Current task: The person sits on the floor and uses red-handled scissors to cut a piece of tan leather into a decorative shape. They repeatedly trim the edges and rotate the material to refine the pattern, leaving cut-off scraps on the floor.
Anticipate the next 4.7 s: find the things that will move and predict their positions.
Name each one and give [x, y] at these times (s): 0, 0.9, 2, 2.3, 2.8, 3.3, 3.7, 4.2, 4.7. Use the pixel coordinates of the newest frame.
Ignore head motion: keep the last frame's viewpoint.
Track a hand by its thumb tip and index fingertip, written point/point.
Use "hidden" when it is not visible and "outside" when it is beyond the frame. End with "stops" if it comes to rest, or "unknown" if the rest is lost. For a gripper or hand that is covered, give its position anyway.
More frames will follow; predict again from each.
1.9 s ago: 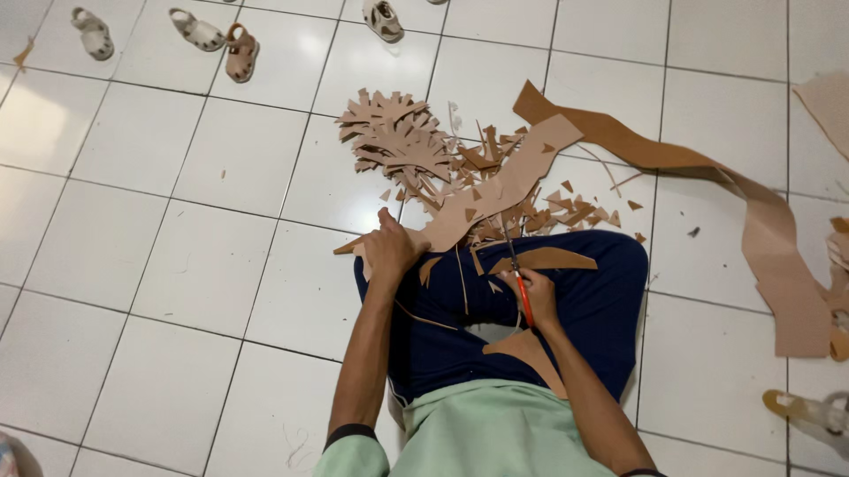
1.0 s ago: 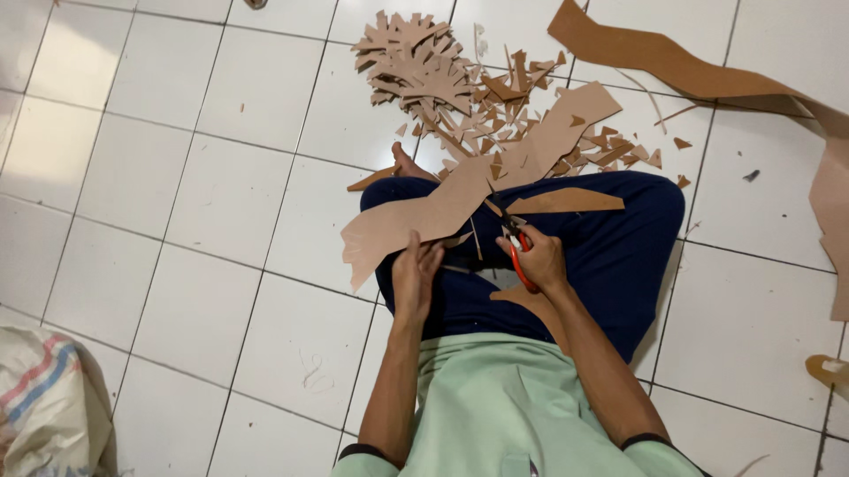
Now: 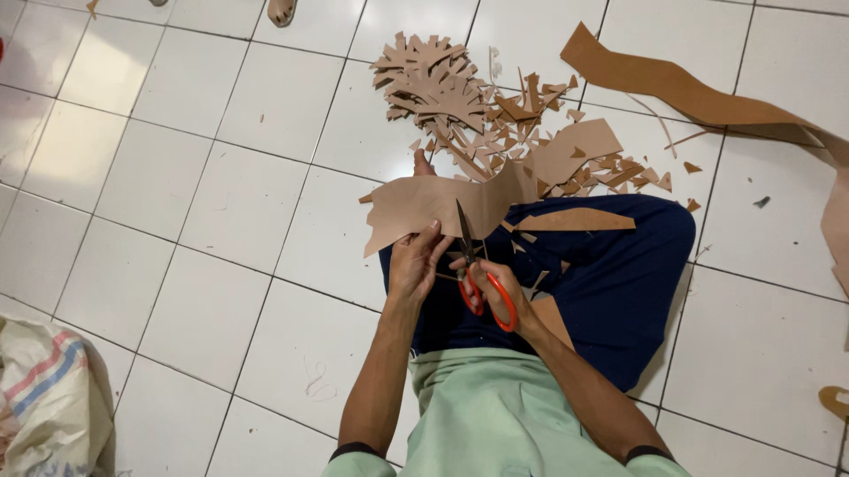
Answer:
red-handled scissors: [476, 269] [500, 277] [436, 303] [429, 297] [438, 291] [477, 276] [556, 287] [543, 265] [545, 266]
wavy tan leather strip: [501, 188] [507, 188] [481, 198] [455, 209] [442, 203] [465, 202] [468, 213] stops
fan-shaped tan leather piece: hidden hidden hidden hidden hidden [361, 251] [472, 162] [485, 153] [484, 158]
left hand: [433, 222]/[435, 214] [392, 211]/[391, 200] [392, 268]/[391, 253] [360, 265]/[360, 247] [362, 264]/[363, 240] [377, 253]/[376, 243] [485, 193]/[481, 188] [501, 191]/[497, 186] [499, 193]/[496, 190]
right hand: [476, 265]/[455, 272] [485, 280]/[501, 303] [429, 292]/[414, 304] [423, 295]/[415, 311] [430, 301]/[439, 316] [464, 279]/[467, 293] [541, 280]/[535, 276] [529, 262]/[521, 252] [528, 263]/[525, 276]

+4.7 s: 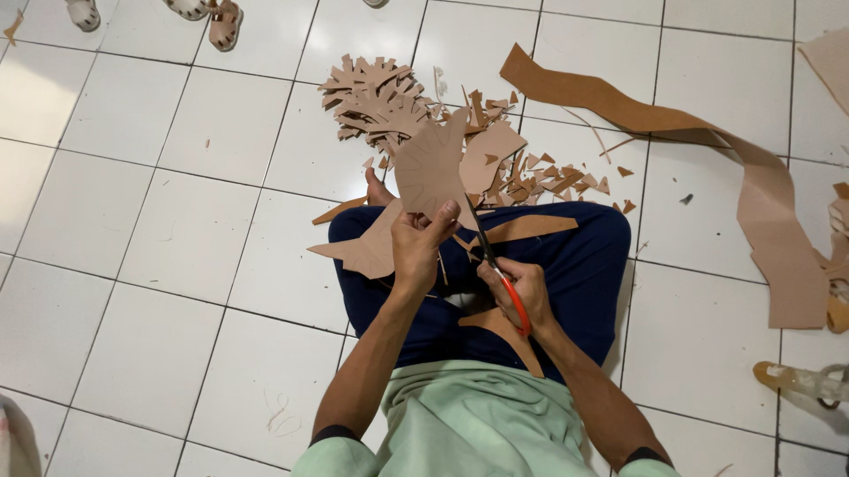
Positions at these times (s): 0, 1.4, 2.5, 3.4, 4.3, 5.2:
red-handled scissors: [497, 270] [508, 294] [501, 289] [500, 286] [504, 270] [502, 267]
fan-shaped tan leather piece: [431, 170] [459, 216] [464, 240] [481, 263] [431, 168] [431, 184]
left hand: [447, 202]/[446, 200] [462, 228]/[454, 210] [455, 222]/[450, 192] [475, 245]/[464, 209] [451, 194]/[447, 188] [459, 214]/[458, 207]
right hand: [481, 268]/[480, 281] [487, 267]/[480, 277] [488, 279]/[483, 282] [491, 277]/[481, 285] [500, 264]/[482, 268] [503, 259]/[479, 271]

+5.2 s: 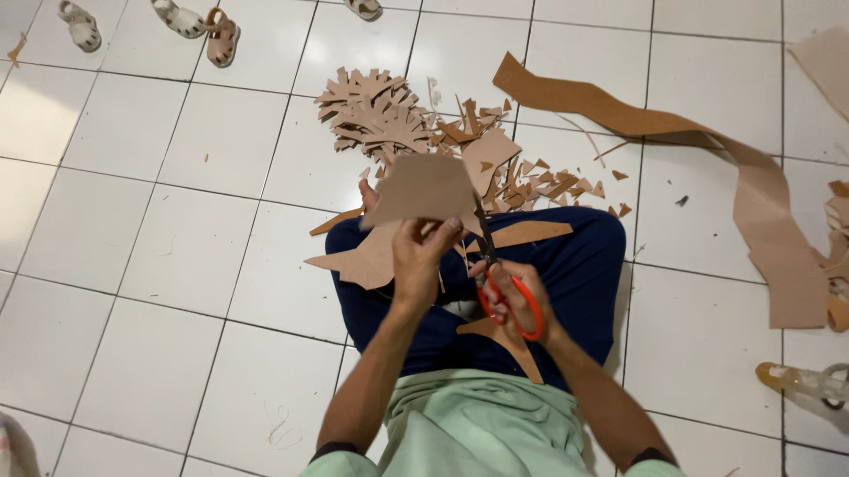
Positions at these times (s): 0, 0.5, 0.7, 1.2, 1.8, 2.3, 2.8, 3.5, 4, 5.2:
red-handled scissors: [497, 272] [490, 277] [481, 272] [486, 272] [493, 275] [499, 276] [509, 277] [500, 280] [523, 238] [480, 275]
fan-shaped tan leather piece: [424, 191] [406, 156] [433, 166] [442, 175] [464, 195] [462, 206] [459, 212] [465, 224] [459, 238] [446, 182]
left hand: [452, 220]/[452, 214] [423, 198]/[393, 168] [442, 219]/[418, 168] [450, 232]/[430, 181] [461, 243]/[451, 202] [439, 213]/[382, 154] [434, 218]/[424, 210] [452, 248]/[436, 254] [444, 253]/[431, 245] [434, 217]/[429, 192]
right hand: [498, 264]/[476, 277] [480, 270]/[467, 274] [469, 274]/[460, 265] [471, 279]/[471, 285] [477, 277]/[463, 265] [489, 284]/[475, 286] [502, 276]/[481, 281] [489, 261]/[486, 285] [532, 229]/[501, 234] [471, 280]/[459, 273]

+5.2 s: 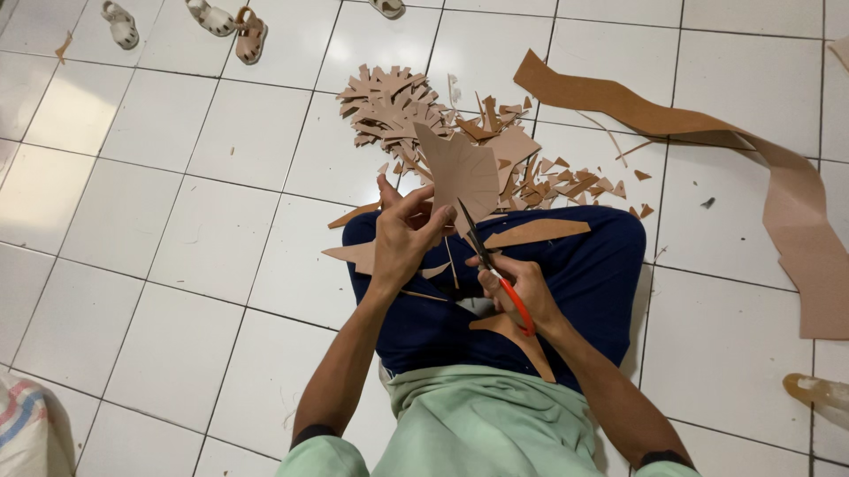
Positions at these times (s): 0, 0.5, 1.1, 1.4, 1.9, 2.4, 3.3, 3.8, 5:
red-handled scissors: [492, 269] [493, 268] [501, 267] [500, 271] [509, 277] [509, 274] [514, 271] [493, 287] [490, 274]
fan-shaped tan leather piece: [460, 175] [461, 179] [473, 203] [466, 204] [466, 225] [477, 229] [447, 225] [437, 220] [449, 187]
left hand: [448, 210]/[443, 185] [449, 213]/[446, 190] [465, 229]/[462, 219] [465, 230]/[459, 225] [438, 215]/[435, 195] [451, 239]/[445, 242] [413, 225]/[407, 196] [442, 236]/[441, 230] [437, 217]/[433, 187]
right hand: [482, 273]/[472, 267] [481, 274]/[482, 285] [488, 275]/[469, 263] [490, 271]/[478, 276] [505, 280]/[480, 286] [497, 263]/[495, 286] [501, 273]/[504, 278] [478, 275]/[470, 286] [475, 281]/[471, 272]

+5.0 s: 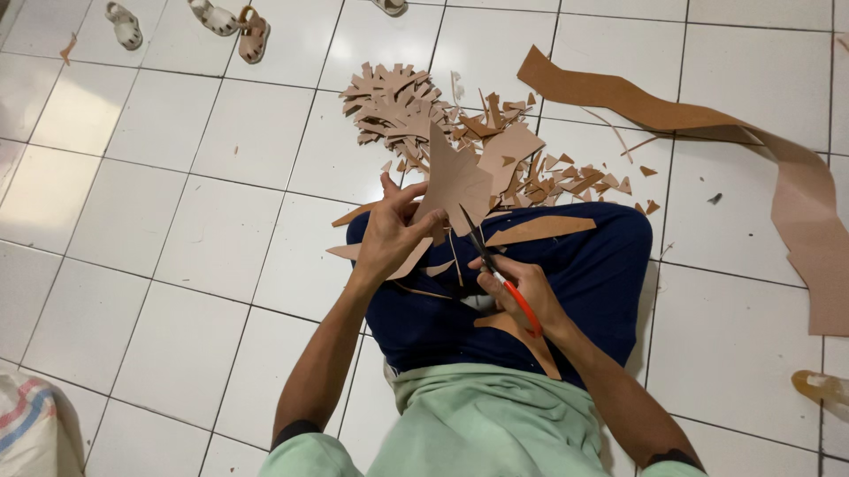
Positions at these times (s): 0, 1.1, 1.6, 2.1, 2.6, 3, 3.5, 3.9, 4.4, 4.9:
red-handled scissors: [495, 270] [502, 271] [505, 273] [518, 281] [514, 284] [511, 281] [541, 234] [527, 241] [494, 261] [493, 259]
fan-shaped tan leather piece: [454, 183] [474, 205] [474, 214] [479, 227] [486, 234] [491, 226] [482, 225] [478, 195] [467, 173] [470, 174]
left hand: [441, 213]/[437, 183] [458, 224]/[460, 223] [466, 232]/[468, 231] [461, 223]/[450, 214] [468, 240]/[453, 245] [474, 239]/[460, 247] [466, 230]/[454, 196] [476, 224]/[465, 200] [460, 208]/[447, 183] [462, 212]/[449, 183]
right hand: [480, 278]/[476, 269] [486, 278]/[475, 268] [497, 279]/[480, 277] [505, 278]/[500, 292] [500, 269]/[501, 279] [497, 265]/[490, 282] [509, 243]/[514, 228] [498, 235]/[506, 221] [486, 262]/[475, 260] [484, 262]/[477, 261]

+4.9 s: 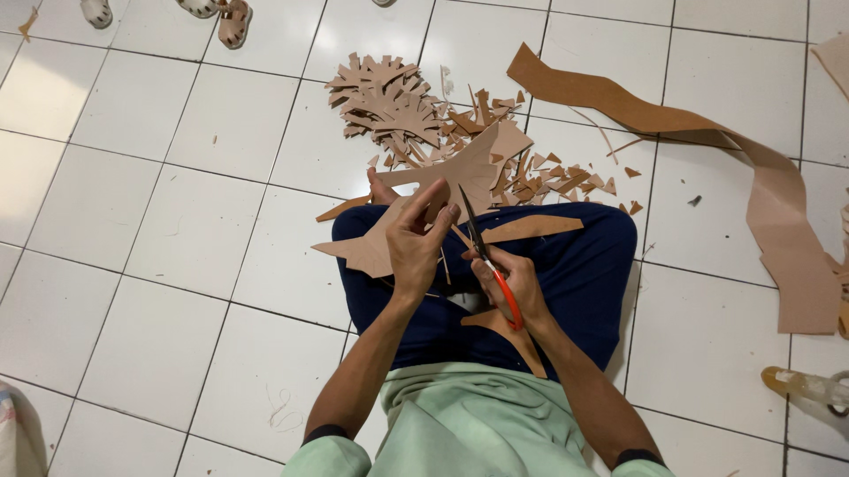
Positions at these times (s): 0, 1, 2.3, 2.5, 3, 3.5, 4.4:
red-handled scissors: [484, 258] [494, 266] [496, 278] [498, 280] [496, 268] [495, 272] [497, 281]
fan-shaped tan leather piece: [463, 172] [475, 212] [483, 233] [486, 231] [429, 222] [434, 227] [438, 173]
left hand: [454, 211]/[441, 181] [453, 211]/[466, 192] [465, 234]/[456, 227] [464, 236]/[457, 229] [433, 209]/[429, 193] [447, 226]/[443, 204] [439, 194]/[425, 174]
right hand: [475, 262]/[467, 260] [481, 271]/[464, 260] [496, 255]/[483, 277] [487, 265]/[485, 276] [482, 267]/[475, 268] [481, 274]/[483, 287] [482, 275]/[475, 274]

